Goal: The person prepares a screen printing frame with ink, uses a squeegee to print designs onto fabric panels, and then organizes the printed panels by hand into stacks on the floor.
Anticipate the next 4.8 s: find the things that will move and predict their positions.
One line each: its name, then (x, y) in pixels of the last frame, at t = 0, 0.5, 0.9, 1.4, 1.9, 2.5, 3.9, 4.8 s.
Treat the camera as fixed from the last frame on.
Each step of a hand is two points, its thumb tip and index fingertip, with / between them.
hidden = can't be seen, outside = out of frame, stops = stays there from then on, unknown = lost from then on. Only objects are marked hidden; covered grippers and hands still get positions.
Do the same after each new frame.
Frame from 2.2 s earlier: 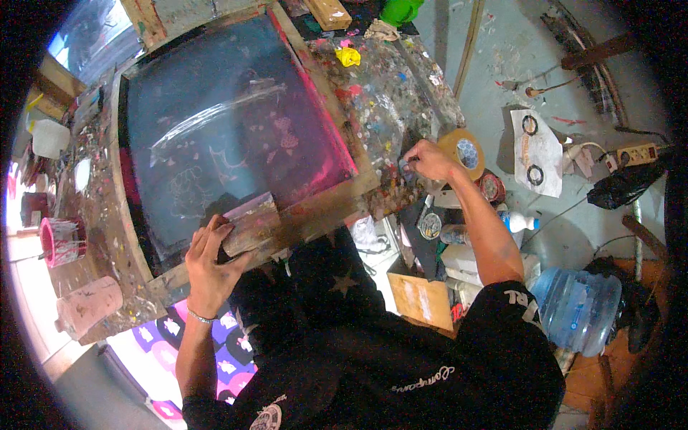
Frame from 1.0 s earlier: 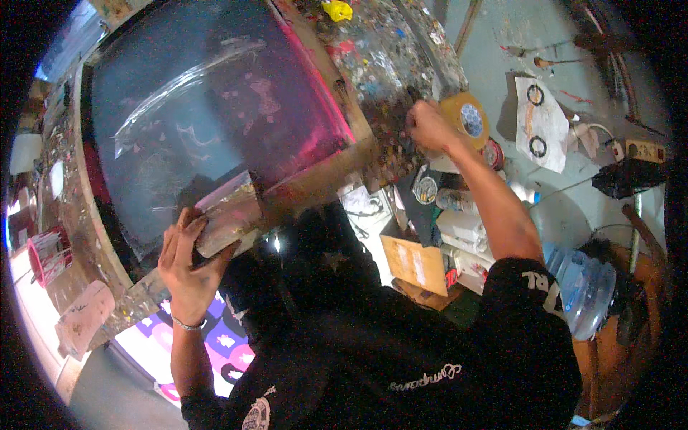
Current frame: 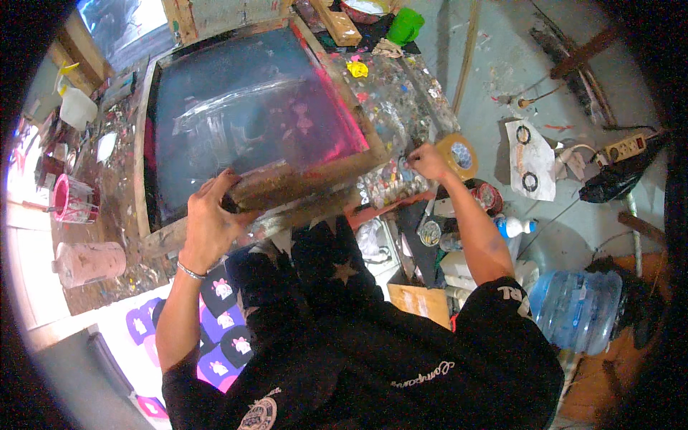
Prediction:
wooden screen printing frame: (253, 124) (252, 125) (251, 122) (274, 81) (236, 129) (196, 153) stops
wooden squeegee: (264, 188) (261, 189) (260, 184) (235, 67) (268, 199) (257, 209) hidden hidden
pale pink lidded tumbler: (90, 262) (90, 262) (90, 262) (90, 262) (90, 262) (90, 262) (92, 262) (149, 285)
can of pink ink: (75, 200) (75, 200) (75, 200) (75, 200) (75, 200) (75, 200) (75, 200) (43, 209)
left hand: (253, 211)/(236, 177) (251, 213)/(237, 181) (251, 207)/(234, 174) (218, 136)/(201, 104) (261, 221)/(246, 193) (259, 233)/(232, 194) (119, 249)/(94, 267) (162, 268)/(152, 263)
right hand: (406, 163)/(411, 162) (406, 166)/(412, 165) (403, 161)/(409, 151) (255, 224)/(251, 189) (293, 293)/(285, 275) (269, 200)/(264, 182) (103, 209)/(91, 158) (55, 226)/(52, 189)

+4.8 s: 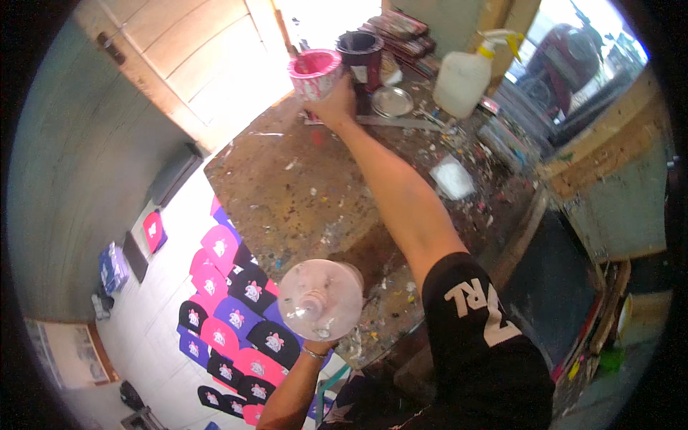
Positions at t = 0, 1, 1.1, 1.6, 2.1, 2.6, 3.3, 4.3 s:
pale pink lidded tumbler: (320, 300) (507, 124) (488, 114) (494, 94) (489, 149) (489, 149) (489, 149) hidden
left hand: (350, 311)/(343, 286) (437, 277)/(412, 237) (342, 362)/(321, 347) outside outside outside (131, 398)/(127, 388) (88, 317)/(97, 326)
right hand: (304, 106)/(343, 76) (489, 127)/(511, 107) (478, 118)/(500, 96) (498, 105)/(501, 97) (323, 307)/(315, 288) (338, 319)/(329, 286) (382, 309)/(387, 278) (104, 274)/(109, 274)

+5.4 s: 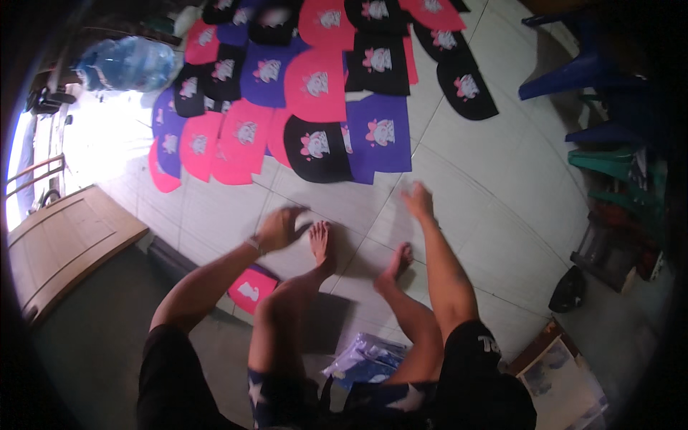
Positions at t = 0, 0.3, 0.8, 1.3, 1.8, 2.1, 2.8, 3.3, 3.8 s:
stack of printed fabric panels: (378, 133) (370, 131) (403, 158) (367, 159) (368, 162) (353, 164) (366, 167) (369, 154) (360, 160)
purple printed fabric panel: (353, 150) (353, 150) (353, 136) hidden hidden hidden hidden hidden hidden
black printed fabric panel: (316, 147) (316, 147) (316, 147) (316, 147) (322, 151) (351, 161) (367, 165) (371, 157) hidden
pink printed fabric panel: (315, 85) (315, 85) (315, 85) (315, 85) (315, 85) (315, 85) (308, 86) (338, 148) (365, 154)
left hand: (308, 229)/(307, 213) (335, 173)/(329, 149) (362, 172)/(364, 155) (363, 173)/(356, 152) (341, 158)/(341, 146) (363, 176)/(361, 163) (335, 122)/(327, 102) (351, 183)/(359, 171) (325, 126)/(321, 110)
right hand: (401, 190)/(415, 182) (389, 142)/(404, 137) (421, 169)/(425, 161) (388, 162)/(390, 163) (387, 165)/(389, 169) (375, 161)/(376, 162) (389, 166)/(391, 167) (374, 159)/(375, 155) (385, 160)/(383, 160)

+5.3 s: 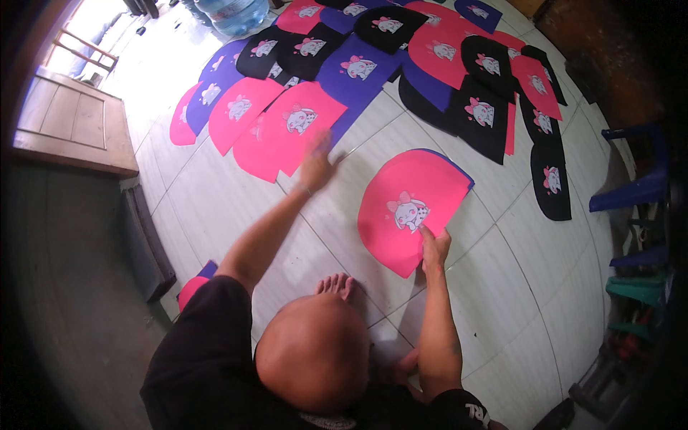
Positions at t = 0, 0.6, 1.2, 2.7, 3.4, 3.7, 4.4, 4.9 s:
stack of printed fabric panels: (411, 212) (409, 219) (399, 217) (432, 225) (400, 207) (387, 197) (386, 185) (377, 191)
pink printed fabric panel: (301, 121) (350, 182) (396, 218) (434, 227) hidden hidden hidden hidden
purple printed fabric panel: (357, 70) (357, 70) (357, 70) (393, 111) (391, 196) (389, 186) hidden hidden
pink printed fabric panel: (258, 145) (258, 145) (258, 145) (258, 145) (258, 145) (278, 138) (391, 186) (381, 191)
left hand: (351, 158)/(337, 135) (369, 202)/(366, 191) (403, 244)/(411, 215) (398, 148)/(398, 143) (297, 162)/(288, 144) (294, 154)/(290, 143) (354, 188)/(352, 161) (354, 197)/(351, 161)
right hand: (423, 225)/(429, 218) (420, 228)/(422, 225) (425, 220)/(421, 233) (448, 239)/(448, 235) (419, 223)/(422, 221) (405, 210)/(408, 207) (402, 197)/(405, 200) (538, 200)/(547, 197)

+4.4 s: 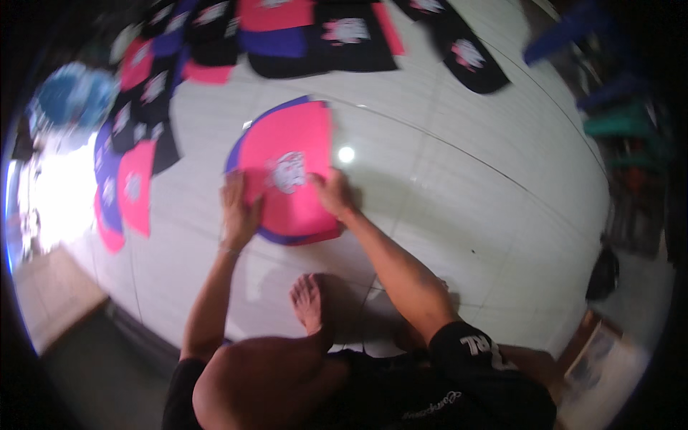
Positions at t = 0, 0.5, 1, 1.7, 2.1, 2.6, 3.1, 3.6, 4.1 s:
stack of printed fabric panels: (286, 172) (286, 174) (257, 163) (265, 183) (250, 184) (214, 176) (147, 161) stops
pink printed fabric panel: (288, 172) (285, 184) (272, 179) hidden hidden hidden hidden hidden hidden
black printed fabric panel: (469, 56) (457, 60) (309, 155) (281, 193) (270, 196) (237, 187) hidden hidden hidden
left hand: (260, 195)/(241, 172) (267, 202)/(241, 172) (279, 186)/(282, 183) (262, 209)/(254, 204) (245, 220)/(227, 221) (226, 223)/(225, 223) (173, 213)/(169, 204) (178, 193)/(173, 186) (170, 184)/(167, 177)
right hand: (307, 174)/(314, 172) (460, 85)/(467, 77) (312, 189)/(324, 192) (299, 191)/(322, 186) (305, 199)/(308, 181) (292, 171)/(300, 130) (241, 142)/(232, 130) (250, 150)/(244, 127) (243, 145)/(237, 132)

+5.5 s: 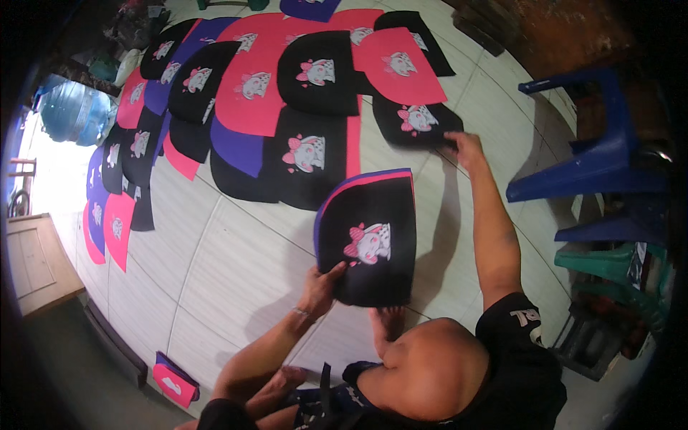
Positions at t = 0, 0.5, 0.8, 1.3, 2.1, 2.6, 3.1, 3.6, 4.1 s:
stack of printed fabric panels: (367, 239) (423, 204) (420, 197) (408, 202) stops
black printed fabric panel: (417, 120) (423, 208) (423, 199) (423, 196) hidden hidden hidden hidden hidden
black printed fabric panel: (306, 156) (306, 156) (306, 156) (318, 152) (412, 204) stops
bunch of pink, purple and black fabric panels: (251, 91) (251, 91) (251, 91) (251, 91) (251, 101) (263, 163) (264, 170) (275, 187) (291, 190)
left hand: (340, 262)/(341, 257) (379, 208)/(396, 208) (369, 212)/(358, 211) (345, 195)/(324, 173) (287, 168)/(261, 152) (335, 233)/(322, 218) (259, 189)/(237, 177) (261, 213)/(246, 198) unknown
right hand: (446, 133)/(448, 132) (437, 236)/(443, 230) (441, 209)/(459, 193) (339, 150)/(355, 149) (435, 194)/(447, 178) (309, 192)/(322, 176) (308, 199)/(317, 181) (306, 181)/(320, 173) (294, 178)/(309, 166)

